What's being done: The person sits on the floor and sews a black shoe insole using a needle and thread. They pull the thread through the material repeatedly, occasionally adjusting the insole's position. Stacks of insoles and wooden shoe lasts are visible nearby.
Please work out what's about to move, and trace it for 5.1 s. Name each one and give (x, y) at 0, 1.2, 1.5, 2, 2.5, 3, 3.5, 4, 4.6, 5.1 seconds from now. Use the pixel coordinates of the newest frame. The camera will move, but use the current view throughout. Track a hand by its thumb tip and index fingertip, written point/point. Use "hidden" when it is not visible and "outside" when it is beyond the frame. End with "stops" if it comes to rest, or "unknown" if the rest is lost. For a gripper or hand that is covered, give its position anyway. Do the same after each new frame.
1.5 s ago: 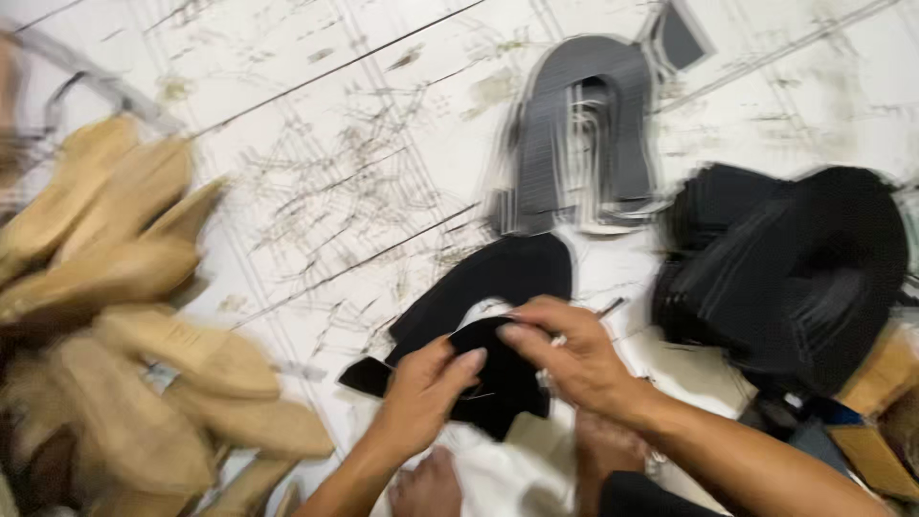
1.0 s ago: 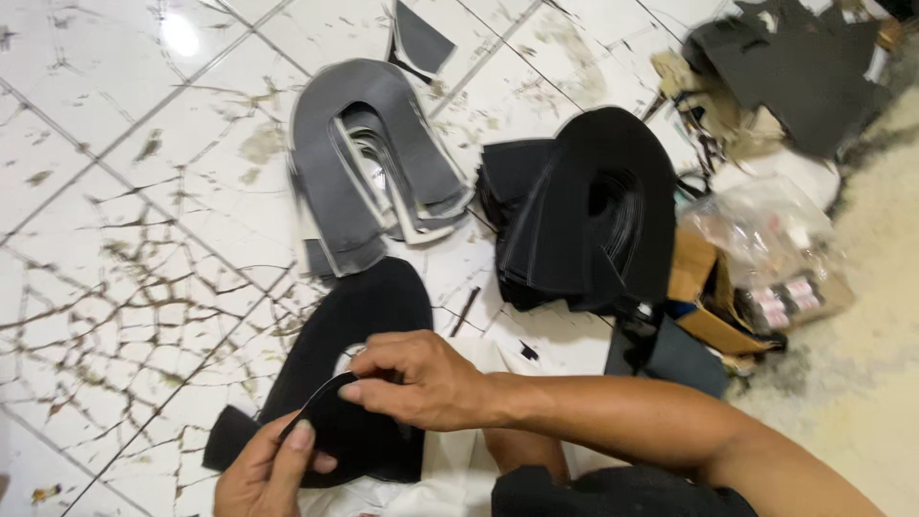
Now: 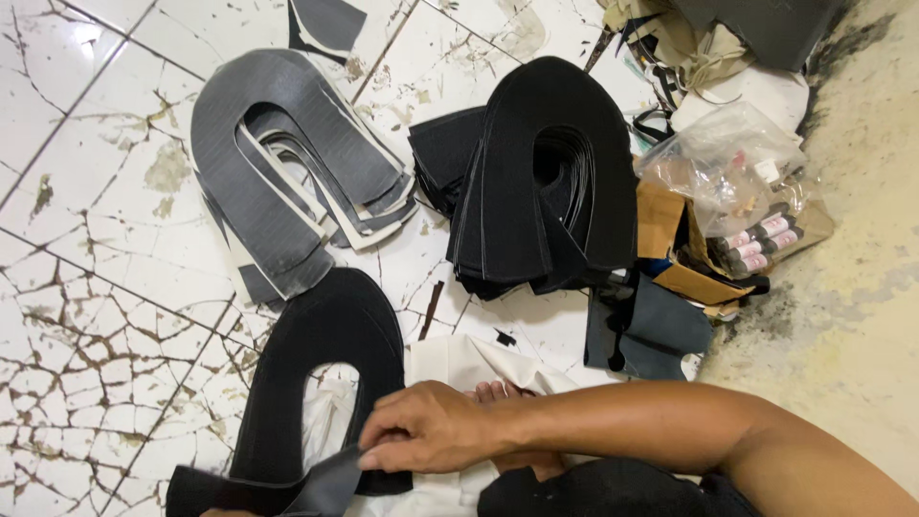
black U-shaped shoe piece: (302, 491) (345, 430) (345, 425) (285, 385) (313, 391) (300, 380) (267, 375) (220, 379) stops
left hand: (313, 480)/(303, 476) (354, 394)/(360, 390) (350, 398)/(341, 377) (274, 398)/(228, 354) (294, 400)/(308, 386) (300, 408)/(308, 399) (295, 434)/(302, 424) (287, 455)/(293, 443) (294, 470)/(294, 456) (292, 475)/(289, 459)
right hand: (369, 469)/(370, 454) (361, 407)/(353, 385) (395, 405)/(382, 376) (320, 372)/(331, 373) (335, 404)/(335, 401) (332, 398)/(338, 408) (317, 407)/(327, 421) (327, 419)/(336, 435) (341, 432)/(350, 443) (341, 434)/(324, 410)

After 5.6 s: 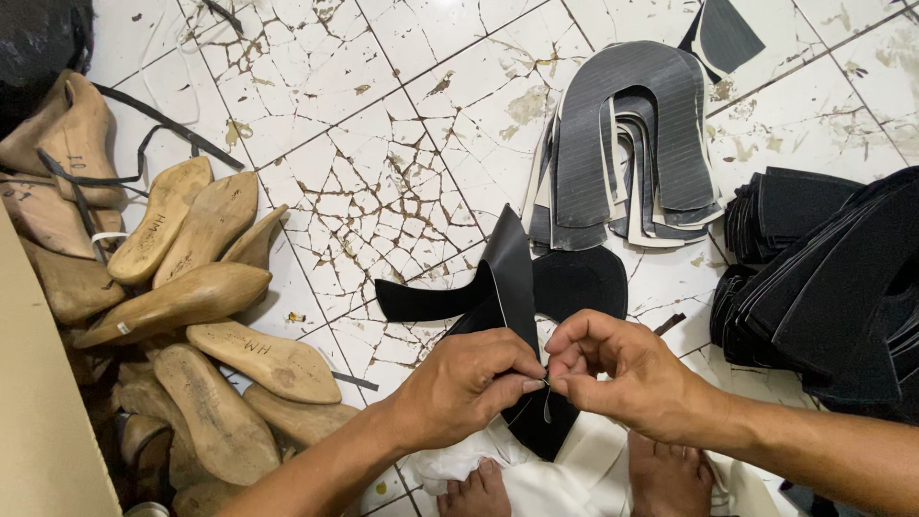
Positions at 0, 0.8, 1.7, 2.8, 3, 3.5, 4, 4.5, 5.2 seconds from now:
black U-shaped shoe piece: (507, 280) (524, 277) stops
left hand: (532, 388)/(532, 378) (540, 382)/(541, 389) (540, 386)/(548, 395) (542, 391)/(548, 398) (543, 393)/(546, 398) (541, 391)/(539, 395) (548, 396)/(544, 400) (548, 407)/(547, 407) (543, 395)/(547, 398)

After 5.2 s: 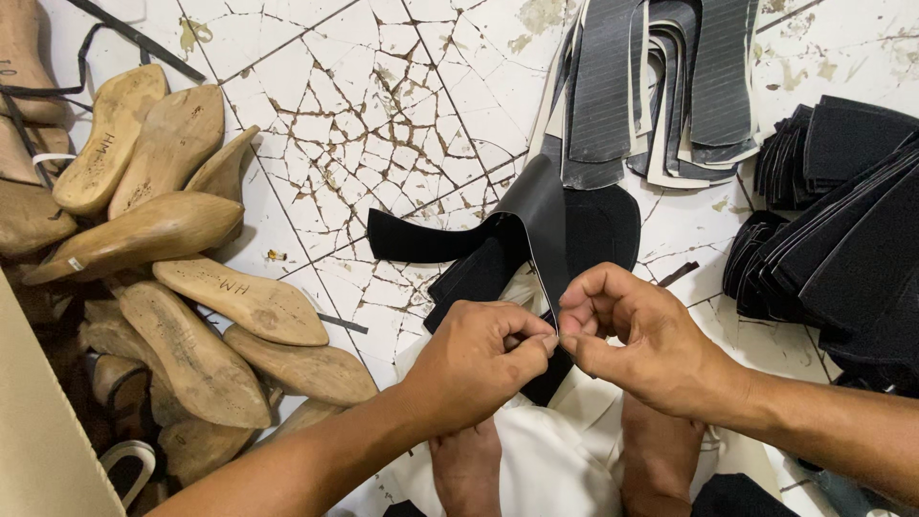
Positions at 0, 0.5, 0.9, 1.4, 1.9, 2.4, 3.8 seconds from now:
right hand: (569, 344)/(565, 314) (569, 342)/(571, 342) (569, 342)/(563, 352) (568, 339)/(568, 352) stops

